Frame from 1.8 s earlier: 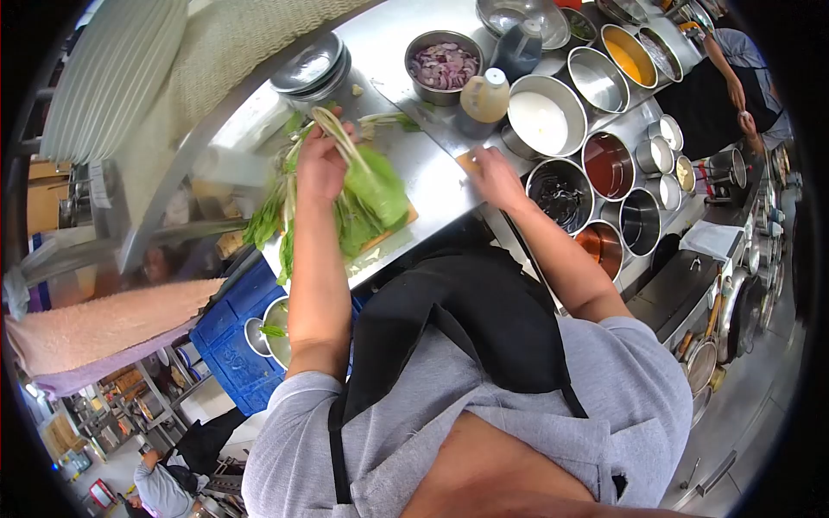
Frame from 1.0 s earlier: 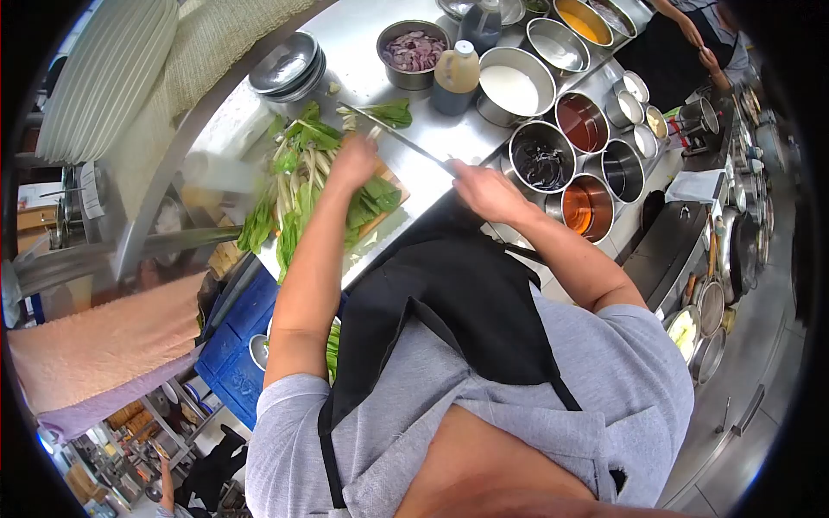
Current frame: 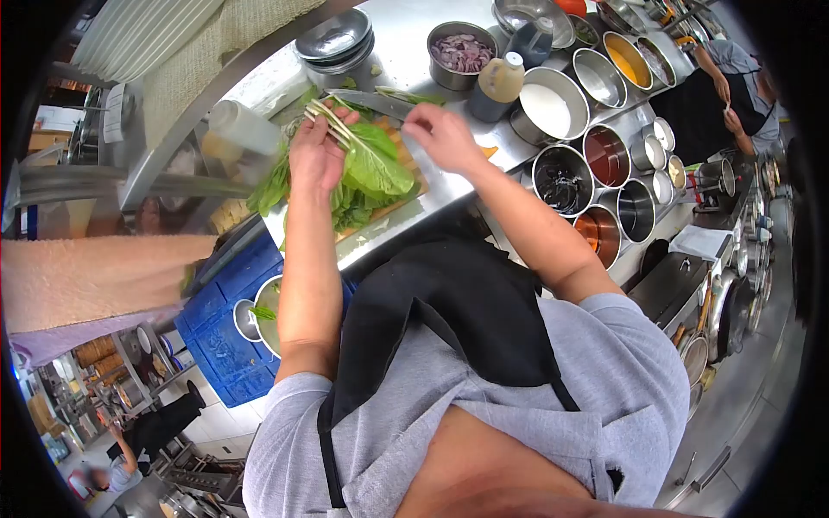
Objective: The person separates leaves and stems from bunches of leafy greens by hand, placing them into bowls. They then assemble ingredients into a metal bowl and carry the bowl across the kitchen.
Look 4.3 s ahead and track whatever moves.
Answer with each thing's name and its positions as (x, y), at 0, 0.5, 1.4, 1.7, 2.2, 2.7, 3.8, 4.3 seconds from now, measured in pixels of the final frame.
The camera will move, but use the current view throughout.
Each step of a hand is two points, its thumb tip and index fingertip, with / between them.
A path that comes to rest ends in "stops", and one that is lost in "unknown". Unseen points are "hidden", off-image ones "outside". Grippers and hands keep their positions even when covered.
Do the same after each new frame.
bunch of leafy greens: (365, 152) (374, 151) (384, 160) (388, 162) (380, 156) (371, 151) (367, 148) (364, 140)
left hand: (320, 114)/(333, 104) (346, 111)/(353, 105) (353, 108)/(361, 108) (367, 111)/(370, 111) (351, 105)/(358, 105) (329, 110)/(340, 112) (313, 104)/(329, 106) (328, 108)/(340, 111)
right hand: (405, 132)/(411, 123) (391, 148)/(385, 146) (407, 136)/(393, 131) (405, 144)/(395, 136) (417, 124)/(414, 127) (419, 114)/(411, 114) (392, 140)/(386, 127) (367, 154)/(374, 145)

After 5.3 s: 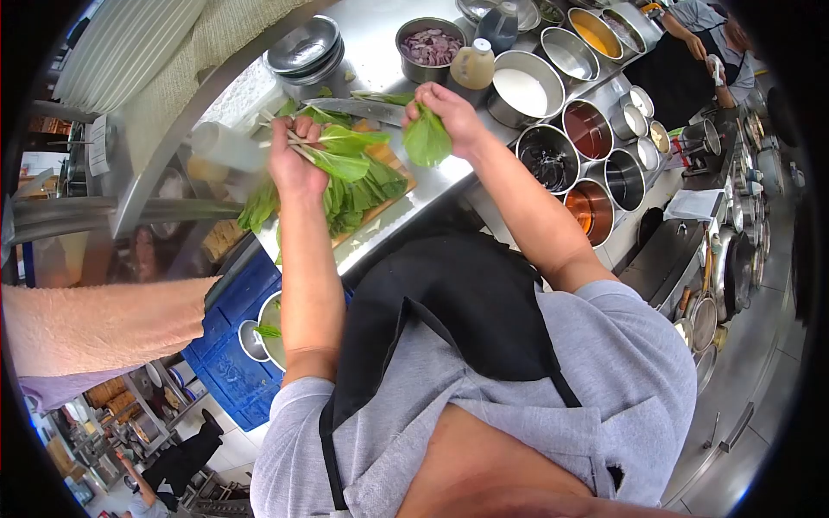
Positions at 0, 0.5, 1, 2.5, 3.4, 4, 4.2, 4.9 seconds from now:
small steel bowl: (251, 339) (251, 339) (251, 339) (251, 339) (251, 339) (232, 329) (251, 286) (389, 215)
bunch of leafy greens: (334, 153) (310, 178) (315, 150) (307, 290) (297, 341) stops
loose green leaves: (426, 136) (402, 139) hidden (304, 49) (308, 184) (239, 296) (226, 286) (380, 217)
left hand: (272, 119)/(289, 124) (235, 130)/(256, 148) (258, 124)/(273, 135) (272, 259)/(278, 258) (267, 361)/(272, 372) (243, 347)/(239, 345) (252, 317)/(253, 310) (304, 245)/(308, 240)
right hand: (423, 92)/(417, 99) (368, 146)/(360, 136) (323, 162)/(327, 141) outside/(275, 1) (271, 167)/(274, 171) (204, 299)/(206, 297) (197, 302)/(198, 293) (420, 208)/(413, 194)

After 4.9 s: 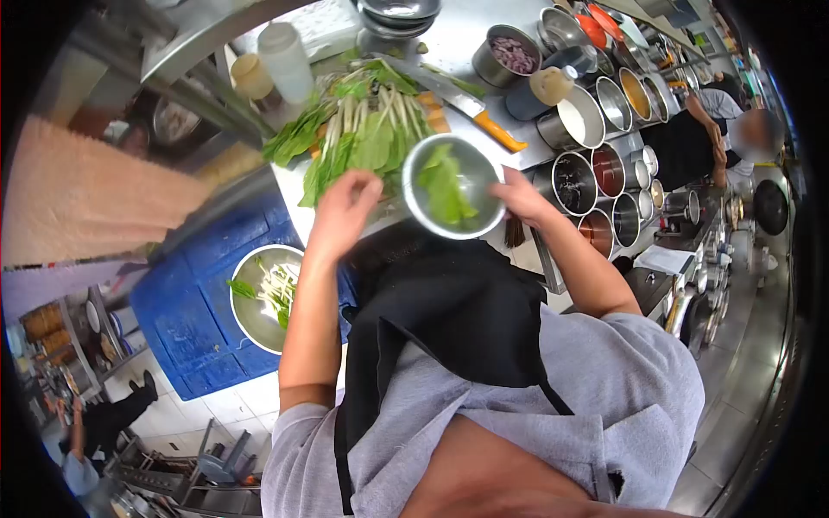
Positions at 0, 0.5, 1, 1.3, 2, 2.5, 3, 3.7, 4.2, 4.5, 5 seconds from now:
small steel bowl: (453, 186) (491, 138) stops
bunch of leafy greens: hidden (373, 125) (403, 82) (413, 101) (457, 129) (465, 139) (478, 124) (412, 157) (302, 314) stops
loose green leaves: (444, 185) (480, 137) stops
left hand: (373, 186)/(371, 183) (384, 96)/(368, 90) (380, 34)/(374, 31) (403, 69)/(406, 72) (459, 95)/(444, 103) (451, 88)/(459, 86) (446, 75)/(444, 63) (371, 127)/(361, 107) (238, 263)/(233, 240) (266, 259)/(268, 256) (262, 255)/(242, 248)
right hand: (488, 188)/(479, 174) (530, 165)/(519, 166) (522, 130)/(521, 117) (523, 127)/(519, 113) (470, 103)/(473, 95) (504, 118)/(503, 110) (470, 115)/(467, 117) (415, 120)/(406, 130) (337, 182)/(333, 201) (312, 274)/(305, 258) (388, 128)/(377, 125)

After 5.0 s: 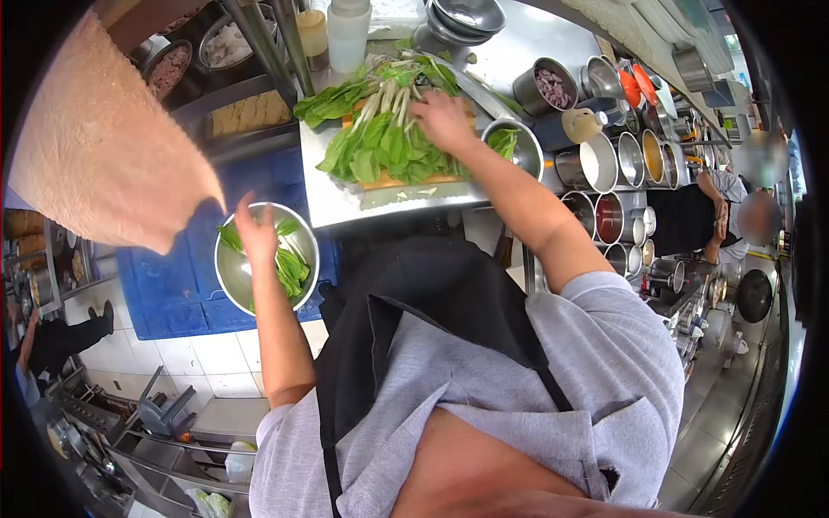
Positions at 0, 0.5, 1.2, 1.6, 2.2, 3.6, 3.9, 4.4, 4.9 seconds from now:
bunch of leafy greens: hidden hidden hidden (416, 130) (381, 129) (499, 155) (505, 159) (494, 141) (435, 156)
green leaf with white stem: hidden (455, 130) (453, 139) (538, 173) (540, 159) hidden hidden hidden hidden
left hand: (267, 205)/(249, 193) (296, 205)/(292, 194) (438, 101)/(430, 92) (520, 134)/(518, 129) (422, 105)/(399, 93) (504, 117)/(494, 133) (487, 91)/(493, 106) (434, 72)/(444, 79) (375, 87)/(381, 94)
right hand: (425, 119)/(416, 114) (344, 178)/(338, 164) (484, 180)/(477, 172) (530, 166)/(530, 144) (537, 149)/(538, 131) (508, 126)/(510, 125) (536, 132)/(534, 129) (483, 148)/(501, 124) (440, 155)/(448, 141)

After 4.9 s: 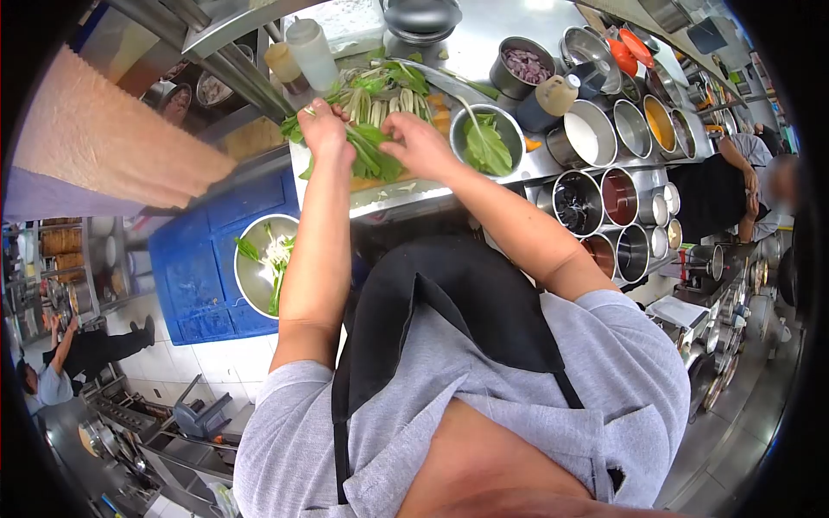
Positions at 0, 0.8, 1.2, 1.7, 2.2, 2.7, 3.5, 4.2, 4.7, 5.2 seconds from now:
bunch of leafy greens: (367, 146) (424, 120) (441, 108) (443, 107) (453, 98) (434, 98) (407, 126) (276, 278) (299, 273) (299, 273)
left hand: (318, 99)/(325, 103) (389, 78)/(375, 68) (417, 77)/(403, 66) (411, 75)/(394, 66) (421, 71)/(411, 60) (404, 62)/(394, 52) (389, 104)/(385, 72) (249, 262)/(226, 257) (261, 268)/(253, 263) (277, 239)/(271, 239)
right hand: (382, 146)/(390, 131) (494, 133)/(493, 125) (461, 118)/(466, 99) (470, 124)/(475, 106) (498, 110)/(491, 117) (494, 109)/(498, 101) (424, 112)/(424, 112) (267, 253)/(261, 242) (286, 206)/(282, 204) (366, 144)/(360, 138)

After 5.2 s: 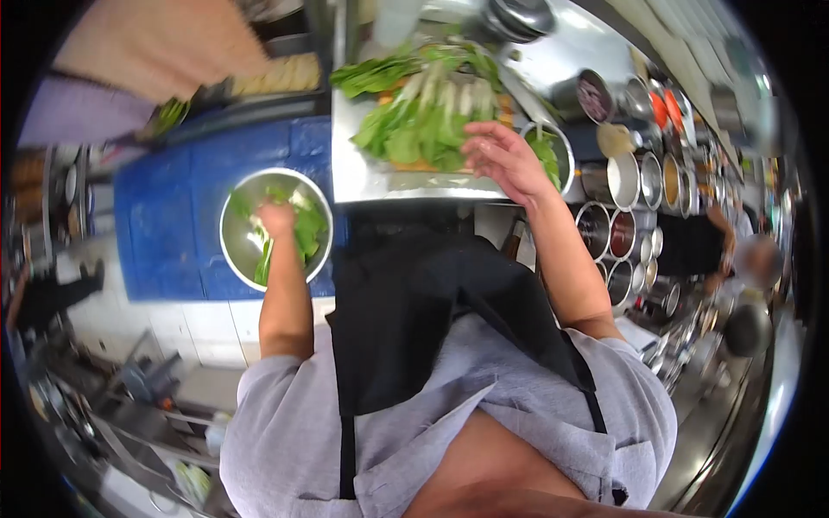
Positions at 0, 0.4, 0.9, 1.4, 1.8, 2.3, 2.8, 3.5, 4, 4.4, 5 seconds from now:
bunch of leafy greens: (386, 119) (421, 116) (459, 97) (538, 129) (545, 153) (522, 161) (569, 173) (561, 122) (572, 146) (523, 139) (498, 124)
left hand: (283, 200)/(274, 198) (439, 70)/(424, 59) (466, 50)/(456, 43) (566, 98)/(547, 98) (575, 130)/(549, 128) (552, 129)/(539, 140) (560, 91)/(559, 110) (539, 49)/(531, 48) (555, 79)/(542, 74) (513, 88)/(501, 75) (471, 69)/(466, 62)
right hand: (481, 143)/(469, 130) (525, 154)/(516, 143) (555, 166)/(548, 154) (560, 100)/(555, 83) (568, 136)/(573, 124) (559, 138)/(559, 140) (589, 133)/(586, 144) (549, 131)/(570, 104) (566, 121)/(553, 113) (526, 103)/(488, 107) (537, 140)/(541, 139)

